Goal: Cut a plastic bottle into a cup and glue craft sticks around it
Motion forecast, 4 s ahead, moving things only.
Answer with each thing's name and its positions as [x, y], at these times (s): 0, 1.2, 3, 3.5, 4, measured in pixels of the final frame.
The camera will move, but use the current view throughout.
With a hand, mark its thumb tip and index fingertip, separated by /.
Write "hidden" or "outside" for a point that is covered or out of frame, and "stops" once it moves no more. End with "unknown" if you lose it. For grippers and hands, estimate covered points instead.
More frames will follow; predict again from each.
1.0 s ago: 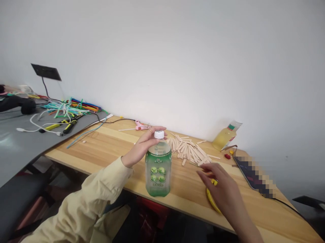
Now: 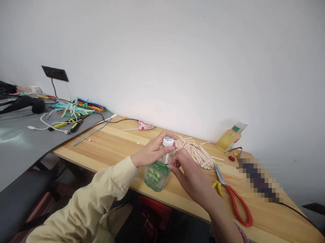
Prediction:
clear plastic bottle: [159, 168] [156, 156] [138, 118] [134, 128] [144, 126]
green plastic bottle label: [156, 175] [158, 162] [174, 147] [199, 160] [165, 163]
white bottle cap: [168, 142] [145, 130] [109, 115] [106, 112] [101, 106]
left hand: [173, 147]/[176, 141] [151, 134]/[151, 127] [120, 108]/[123, 109] [113, 108]/[115, 110] [113, 105]/[115, 106]
right hand: [171, 164]/[173, 168] [179, 170]/[178, 167] [213, 178]/[216, 196] unknown

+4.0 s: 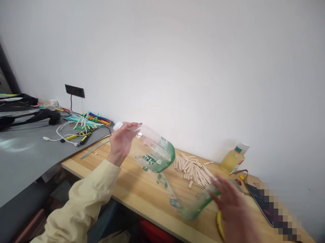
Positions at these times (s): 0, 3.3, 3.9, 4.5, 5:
clear plastic bottle: [151, 145] [164, 157] [185, 165] [183, 162] [174, 172]
white bottle cap: [118, 126] [165, 141] [179, 147] [201, 155] [199, 164]
left hand: [127, 125]/[129, 126] [165, 167]/[154, 147] [181, 179]/[182, 151] [178, 174]/[179, 147] [176, 181]/[181, 158]
right hand: [234, 205]/[229, 185] [243, 170]/[246, 171] [205, 152]/[209, 168] [201, 149]/[204, 160] [198, 158]/[202, 170]

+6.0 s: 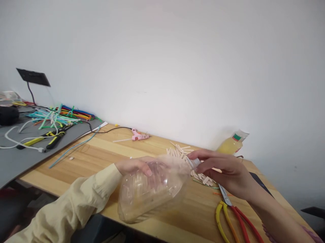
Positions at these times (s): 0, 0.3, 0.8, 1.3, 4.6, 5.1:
clear plastic bottle: [153, 188] [134, 196] [148, 160] [157, 145] [184, 160] [176, 149]
scissors with red and yellow handles: [230, 211] [230, 211] [230, 211] [230, 211] [231, 214] [222, 208]
white bottle cap: [194, 163] [188, 174] hidden hidden hidden hidden
left hand: [149, 176]/[171, 168] [138, 166]/[156, 180] [141, 151]/[148, 142] [154, 142]/[150, 130] [184, 168]/[179, 158] [176, 159]/[167, 143]
right hand: [200, 167]/[197, 175] [198, 178]/[194, 190] [155, 161]/[154, 164] [176, 158]/[166, 153] [238, 234]/[235, 230] unknown

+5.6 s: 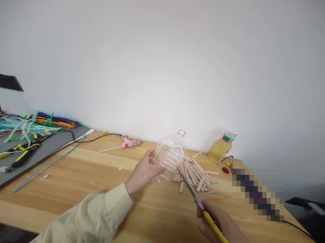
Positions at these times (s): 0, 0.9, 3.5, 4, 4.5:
clear plastic bottle: [168, 158] [170, 162] [169, 167] [171, 163] [177, 168]
scissors with red and yellow handles: [204, 211] [202, 203] [195, 207] hidden hidden
left hand: [165, 166]/[157, 151] [166, 171]/[157, 149] [161, 177]/[160, 155] [168, 171]/[165, 157] [170, 175]/[169, 156]
right hand: [193, 222]/[198, 222] [191, 212]/[204, 216] [184, 207]/[192, 222] unknown

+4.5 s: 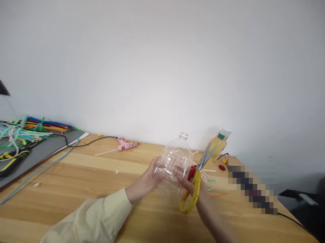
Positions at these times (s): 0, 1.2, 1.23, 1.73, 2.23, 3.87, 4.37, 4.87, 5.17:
clear plastic bottle: [174, 167] [164, 149] [164, 150] [164, 152] [170, 155] [172, 161] [172, 161] [169, 162] [169, 164]
scissors with red and yellow handles: hidden [201, 198] [201, 198] [198, 195] [202, 197] hidden hidden [195, 208] [194, 208]
left hand: [166, 175]/[166, 156] [153, 154]/[150, 145] [153, 155]/[150, 145] [152, 153]/[154, 151] [153, 159]/[164, 161] [170, 178]/[157, 148] [168, 174]/[157, 148] [164, 175]/[156, 154] [163, 177]/[155, 154]

